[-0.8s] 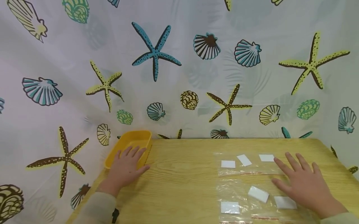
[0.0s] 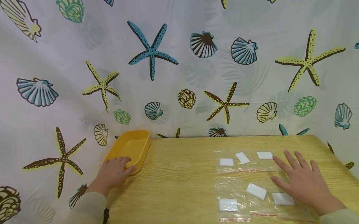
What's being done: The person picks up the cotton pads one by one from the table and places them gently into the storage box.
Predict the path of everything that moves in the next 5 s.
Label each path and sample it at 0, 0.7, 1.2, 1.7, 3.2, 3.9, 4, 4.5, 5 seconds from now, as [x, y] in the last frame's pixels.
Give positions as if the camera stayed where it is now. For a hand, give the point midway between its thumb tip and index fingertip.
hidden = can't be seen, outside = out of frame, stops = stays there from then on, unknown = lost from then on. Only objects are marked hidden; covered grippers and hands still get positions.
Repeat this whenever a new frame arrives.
yellow plastic storage box: [128, 151] [127, 152] [127, 152] [129, 153] [152, 157] [173, 163] [175, 164] [189, 171] [194, 174]
left hand: [130, 158] [126, 165] [125, 165] [127, 166] [150, 173] [169, 182] [171, 183] [185, 191] [192, 195]

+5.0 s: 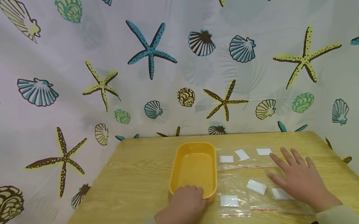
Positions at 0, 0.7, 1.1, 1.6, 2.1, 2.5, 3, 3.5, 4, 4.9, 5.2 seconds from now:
left hand: [193, 192] [175, 159] [168, 157] stops

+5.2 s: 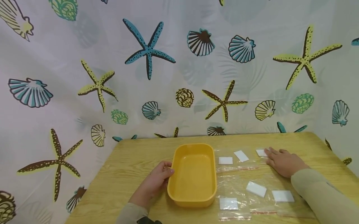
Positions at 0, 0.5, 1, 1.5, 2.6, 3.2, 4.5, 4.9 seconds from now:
white cotton pad in small clear bag: [262, 153] [260, 151] [257, 150] [252, 150] [224, 156] [212, 159] [199, 169] [200, 169]
right hand: [247, 152] [247, 149] [244, 148] [240, 148] [215, 154] [203, 155] [185, 156] [186, 156]

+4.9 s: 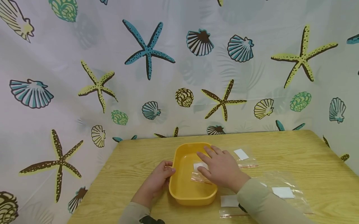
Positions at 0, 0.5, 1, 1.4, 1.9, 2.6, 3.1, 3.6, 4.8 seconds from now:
right hand: [187, 155] [193, 154] [203, 151] [209, 150] [219, 148] [225, 147] [224, 149] unknown

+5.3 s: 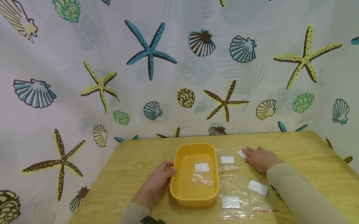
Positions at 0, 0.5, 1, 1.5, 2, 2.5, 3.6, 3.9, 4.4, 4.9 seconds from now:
white cotton pad in small clear bag: [242, 154] [242, 154] [242, 153] [239, 150] [235, 149] [228, 149] [200, 157] [197, 157] [196, 160] [196, 160]
right hand: [227, 151] [228, 151] [228, 150] [227, 147] [223, 146] [215, 147] [191, 154] [187, 154] [185, 155] [188, 155]

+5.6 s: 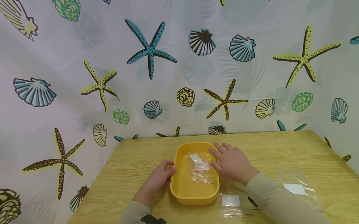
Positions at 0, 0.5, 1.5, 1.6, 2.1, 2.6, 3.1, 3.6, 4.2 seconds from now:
right hand: [197, 152] [204, 149] [210, 149] [209, 150] [207, 153] [207, 156] [210, 154] [211, 154] [213, 153]

